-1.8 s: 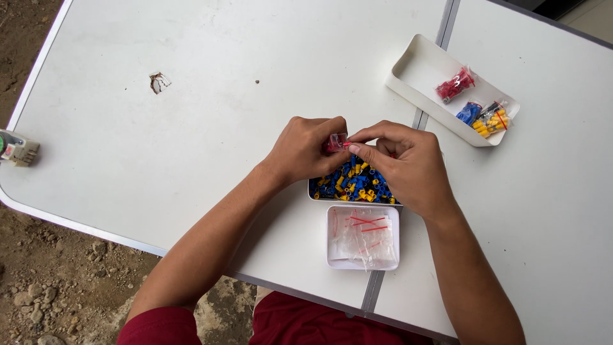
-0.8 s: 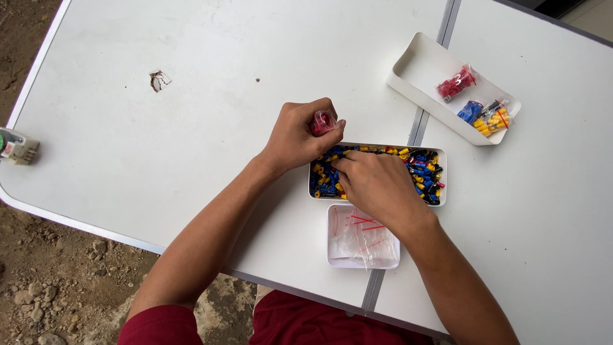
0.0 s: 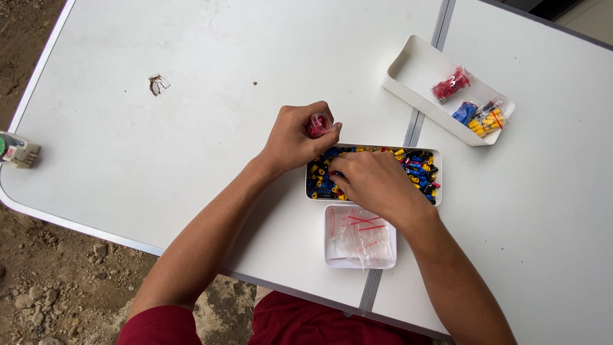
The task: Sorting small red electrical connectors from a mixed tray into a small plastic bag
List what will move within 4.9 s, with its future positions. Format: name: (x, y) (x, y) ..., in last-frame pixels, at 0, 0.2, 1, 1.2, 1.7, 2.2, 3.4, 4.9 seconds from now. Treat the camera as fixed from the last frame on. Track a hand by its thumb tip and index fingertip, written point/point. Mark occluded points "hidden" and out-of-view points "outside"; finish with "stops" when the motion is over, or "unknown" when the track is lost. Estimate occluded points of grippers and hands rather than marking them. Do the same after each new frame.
small clear plastic bag of red connectors: (319, 125) (320, 126) (333, 145) (333, 144) (332, 142) (330, 138) (335, 147) (322, 129)
small red connector: hidden (351, 153) (343, 141) (344, 137) hidden hidden hidden hidden
small red connector: hidden hidden (387, 147) (387, 149) hidden hidden (362, 136) hidden
left hand: (342, 128)/(329, 128) (343, 130)/(331, 129) (352, 147)/(341, 146) (354, 145)/(343, 145) (355, 143)/(344, 145) (353, 139)/(341, 141) (355, 151)/(346, 143) (345, 126)/(333, 135)
right hand: (338, 177)/(336, 172) (352, 166)/(344, 156) (343, 140)/(347, 133) (350, 139)/(348, 133) (375, 127)/(373, 127) (379, 128)/(378, 106) (364, 139)/(363, 129) (347, 194)/(344, 187)

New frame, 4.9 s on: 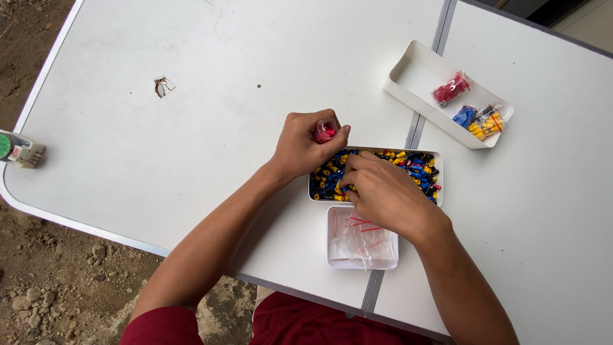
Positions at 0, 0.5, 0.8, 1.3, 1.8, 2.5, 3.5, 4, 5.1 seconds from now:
small clear plastic bag of red connectors: (325, 131) (326, 133) (325, 133) (335, 150) (325, 133) (325, 131) (332, 143) (333, 148) (319, 121)
small red connector: hidden hidden (347, 160) (342, 147) hidden hidden hidden hidden hidden
left hand: (347, 128)/(335, 138) (349, 130)/(335, 139) (348, 132)/(336, 138) (355, 155)/(345, 149) (347, 129)/(337, 133) (349, 126)/(337, 133) (353, 140)/(341, 141) (353, 152)/(341, 151) (336, 128)/(332, 119)
right hand: (349, 196)/(346, 189) (340, 188)/(336, 181) (352, 166)/(346, 154) (347, 149)/(346, 143) (355, 191)/(350, 183) (350, 188)/(349, 179) (364, 157)/(362, 143) (342, 149)/(338, 145) (352, 189)/(348, 178)

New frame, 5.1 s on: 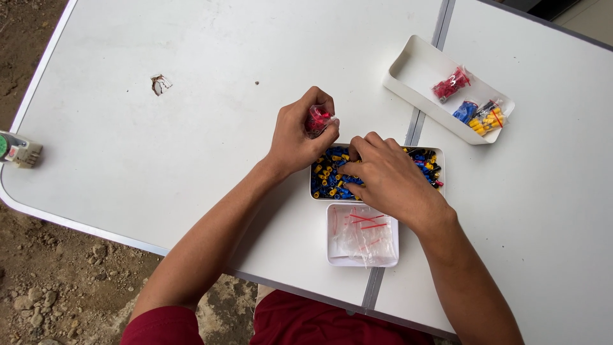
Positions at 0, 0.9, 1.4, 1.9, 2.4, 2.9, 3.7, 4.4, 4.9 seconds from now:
small red connector: hidden hidden hidden hidden hidden hidden hidden (344, 171) (356, 164)
right hand: (351, 187)/(348, 176) (355, 184)/(359, 184) (358, 182)/(356, 179) (350, 178)/(349, 172) (343, 183)/(345, 178) (344, 184)/(339, 178) (356, 172)/(357, 169) (352, 175)/(351, 171) (361, 167)/(356, 158)

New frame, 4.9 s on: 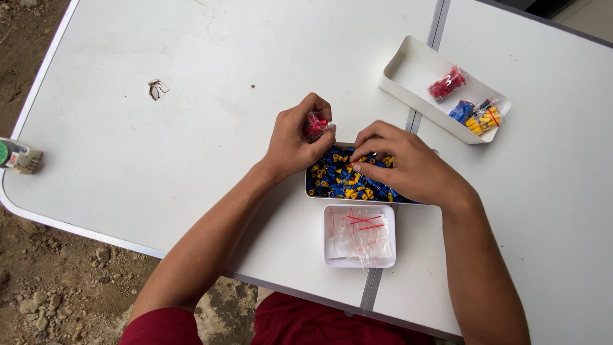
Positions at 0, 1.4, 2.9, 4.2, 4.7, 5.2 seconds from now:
small clear plastic bag of red connectors: (315, 126) (318, 131) (334, 153) (321, 134) (324, 141) (328, 149)
left hand: (332, 129)/(329, 119) (339, 131)/(331, 126) (350, 159)/(344, 146) (342, 133)/(333, 127) (347, 140)/(338, 136) (348, 153)/(342, 141)
right hand: (357, 168)/(352, 159) (352, 174)/(357, 170) (344, 153)/(341, 148) (356, 185)/(358, 179) (358, 154)/(357, 144) (333, 145)/(336, 143)

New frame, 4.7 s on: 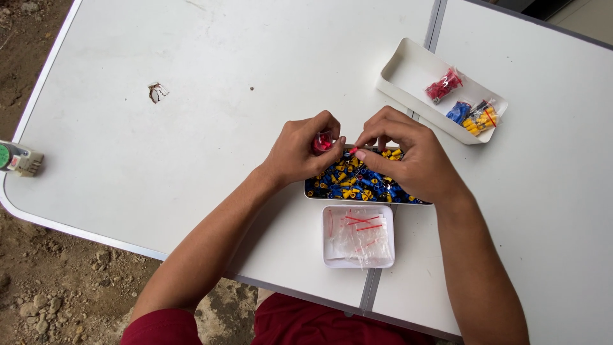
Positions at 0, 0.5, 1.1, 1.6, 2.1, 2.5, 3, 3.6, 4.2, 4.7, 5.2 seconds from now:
small clear plastic bag of red connectors: (322, 142) (326, 150) (318, 133) (317, 133) (330, 146) (329, 156) (326, 153) (333, 146) (331, 149) (336, 147) (333, 144)
left hand: (344, 141)/(336, 138) (346, 154)/(340, 142) (339, 133)/(330, 126) (337, 133)/(330, 127) (348, 152)/(343, 140) (347, 160)/(344, 147) (345, 155)/(341, 145) (351, 151)/(347, 143) (350, 155)/(337, 146) (337, 160)/(341, 147) (337, 159)/(341, 143)
right hand: (356, 155)/(354, 145) (330, 146)/(333, 144) (360, 169)/(354, 165) (369, 180)/(364, 176) (363, 153)/(359, 145) (338, 152)/(333, 150) (335, 151)/(330, 149) (351, 143)/(346, 140) (344, 153)/(336, 149) (353, 154)/(347, 150) (347, 160)/(343, 145)

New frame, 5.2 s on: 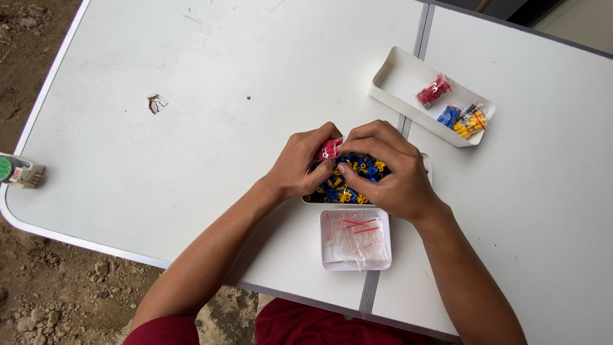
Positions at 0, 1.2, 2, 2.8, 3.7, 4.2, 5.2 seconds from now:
small clear plastic bag of red connectors: (329, 149) (342, 141) (341, 139) (332, 133) (344, 156) (340, 153) (337, 147)
small red connector: hidden hidden hidden (388, 162) (354, 149) hidden hidden
left hand: (333, 164)/(337, 148) (348, 151)/(356, 129) (339, 143)/(350, 137) (335, 140)/(344, 126) (354, 165)/(355, 148) (352, 162)/(352, 145) (351, 154)/(351, 138)
right hand: (343, 164)/(339, 149) (356, 146)/(350, 133) (356, 151)/(350, 137) (397, 167)/(394, 158) (360, 153)/(359, 147) (355, 154)/(351, 152) (378, 163)/(381, 158)

